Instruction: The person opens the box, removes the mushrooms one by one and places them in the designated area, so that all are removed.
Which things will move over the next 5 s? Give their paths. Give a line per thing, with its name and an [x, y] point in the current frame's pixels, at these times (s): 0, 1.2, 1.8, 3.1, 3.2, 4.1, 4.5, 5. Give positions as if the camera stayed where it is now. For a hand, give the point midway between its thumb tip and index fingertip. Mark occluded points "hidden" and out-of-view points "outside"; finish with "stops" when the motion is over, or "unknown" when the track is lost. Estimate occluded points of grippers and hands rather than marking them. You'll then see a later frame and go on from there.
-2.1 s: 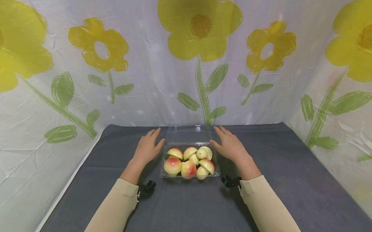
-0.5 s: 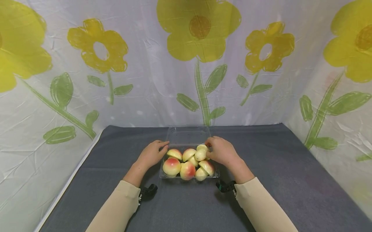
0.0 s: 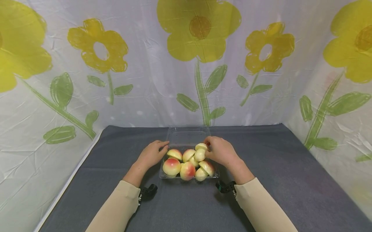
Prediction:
yellow toy mushroom with red-tinted cap: [201, 152] [209, 145] [219, 141] [219, 149] stops
right hand: [203, 148] [207, 141] [218, 136] [218, 144] [218, 143] [220, 142] [217, 139] [204, 146]

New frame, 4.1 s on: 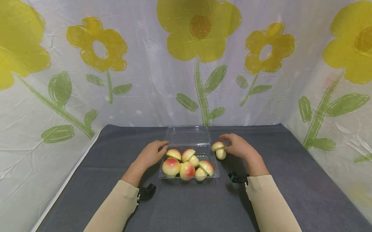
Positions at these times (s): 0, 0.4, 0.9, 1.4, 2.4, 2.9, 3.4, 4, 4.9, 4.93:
yellow toy mushroom with red-tinted cap: [204, 170] [204, 170] [204, 170] [204, 170] [202, 171] [202, 171] [202, 168] [202, 161] [212, 152] [212, 152]
right hand: [219, 142] [216, 139] [203, 146] [197, 156] [204, 170] [204, 166] [200, 163] [200, 157] [209, 149] [210, 149]

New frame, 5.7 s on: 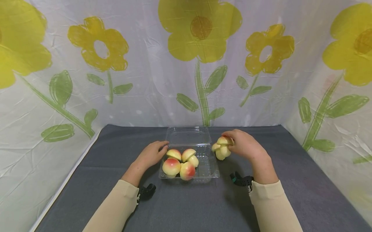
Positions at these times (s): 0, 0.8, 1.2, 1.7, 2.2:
yellow toy mushroom with red-tinted cap: [225, 146] [232, 145] [234, 145] [234, 148] [233, 149]
right hand: [223, 142] [230, 141] [231, 141] stops

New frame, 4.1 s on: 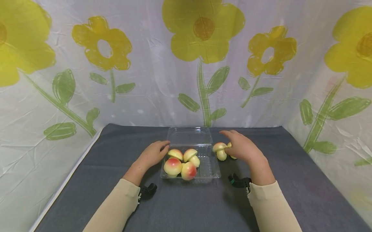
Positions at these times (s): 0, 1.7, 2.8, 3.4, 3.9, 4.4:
right hand: [220, 141] [189, 157] [189, 158] [191, 157] [193, 156] [196, 155]

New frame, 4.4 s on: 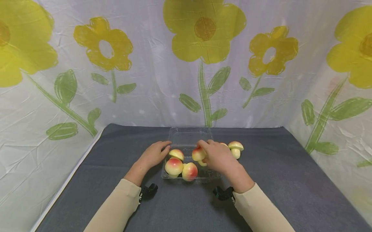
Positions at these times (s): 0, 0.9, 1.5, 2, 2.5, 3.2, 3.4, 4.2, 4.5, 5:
yellow toy mushroom with red-tinted cap: [199, 155] [213, 151] [225, 148] [236, 144] [246, 141] [255, 144] [254, 146] [251, 150] [249, 150] [248, 152]
right hand: [197, 155] [210, 149] [223, 145] [233, 142] [243, 139] [252, 141] [252, 143] [249, 145] [248, 144] [247, 143]

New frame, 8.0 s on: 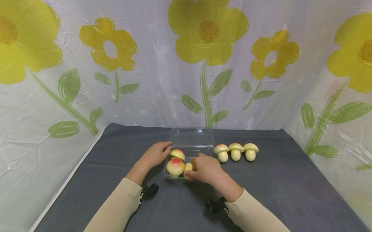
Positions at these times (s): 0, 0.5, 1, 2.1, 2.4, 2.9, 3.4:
yellow toy mushroom with red-tinted cap: [191, 171] [193, 170] [194, 167] [198, 161] [200, 159] [209, 157] [224, 154]
right hand: [187, 173] [186, 168] [189, 165] [195, 159] [196, 157] [205, 153] [222, 153]

